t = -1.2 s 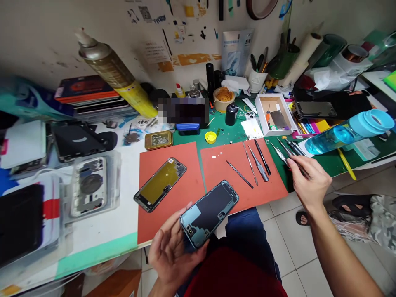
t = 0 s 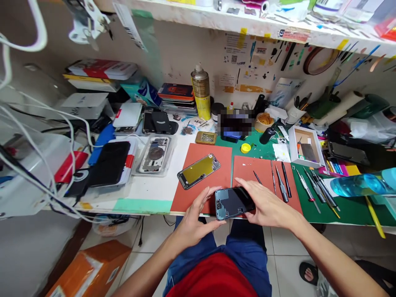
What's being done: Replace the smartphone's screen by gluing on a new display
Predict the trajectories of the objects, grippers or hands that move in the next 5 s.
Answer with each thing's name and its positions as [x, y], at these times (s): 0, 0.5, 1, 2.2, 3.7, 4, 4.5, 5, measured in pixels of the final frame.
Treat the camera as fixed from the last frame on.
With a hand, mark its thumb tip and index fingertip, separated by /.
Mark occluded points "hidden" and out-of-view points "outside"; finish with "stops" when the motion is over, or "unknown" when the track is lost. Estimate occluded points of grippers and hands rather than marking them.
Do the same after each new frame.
open phone body with black and pale blue interior: [235, 202] [226, 195] [225, 216] [228, 195] [217, 199] stops
left hand: [220, 222]/[206, 188] [208, 197]/[230, 185] [218, 183]/[238, 204] [213, 210]/[227, 181] [166, 191]/[162, 176] [179, 174]/[187, 171] [182, 177]/[189, 173] [180, 179]/[186, 173]
right hand: [250, 213]/[235, 179] [225, 216]/[248, 173] [257, 193]/[246, 200] [263, 204]/[257, 202] [192, 162]/[202, 155] [202, 164]/[214, 153] [230, 213]/[223, 188] [233, 209]/[213, 190]

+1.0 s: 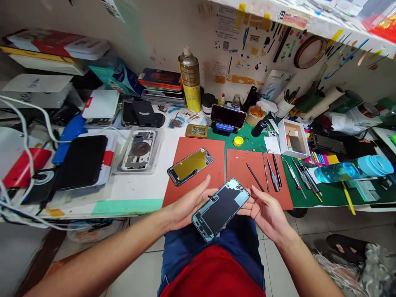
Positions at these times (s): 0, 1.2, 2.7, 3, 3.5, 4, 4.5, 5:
open phone body with black and pale blue interior: [221, 210] [222, 189] [212, 194] [212, 194] [214, 195] [213, 195] [205, 194] [207, 188]
phone display with amber backing: [190, 166] [190, 166] [187, 167] [191, 169] [195, 171] [193, 171] [193, 167] [204, 163]
left hand: [212, 177]/[233, 197] [207, 205]/[220, 175] [155, 189]/[149, 173] [169, 170]/[177, 167] [173, 173]/[180, 169] [171, 176]/[177, 169] [167, 170]/[174, 163] [187, 162]/[186, 160]
right hand: [252, 185]/[241, 192] [257, 195]/[250, 194] [183, 157]/[194, 149] [195, 158]/[206, 147] [225, 206]/[216, 183] [227, 202]/[207, 185] [218, 198]/[198, 180] [232, 170]/[233, 167]

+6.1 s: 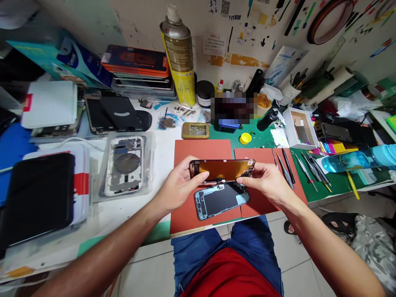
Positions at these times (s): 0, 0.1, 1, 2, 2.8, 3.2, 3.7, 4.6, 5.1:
phone display with amber backing: [222, 170] [222, 171] [222, 171] [219, 170] [219, 169] [223, 176] [222, 181] [221, 185] [222, 186]
left hand: [211, 172]/[204, 169] [212, 173]/[205, 170] [210, 173]/[204, 170] [214, 174]/[213, 168] [213, 173]/[213, 168] [214, 183]/[219, 177] [213, 187]/[220, 179] [213, 191]/[221, 183] [213, 191]/[223, 185]
right hand: [237, 180]/[237, 174] [237, 181]/[236, 174] [236, 183]/[233, 173] [259, 187]/[260, 175] [275, 140]/[275, 135] [245, 180]/[245, 176] [239, 181]/[240, 174] stops

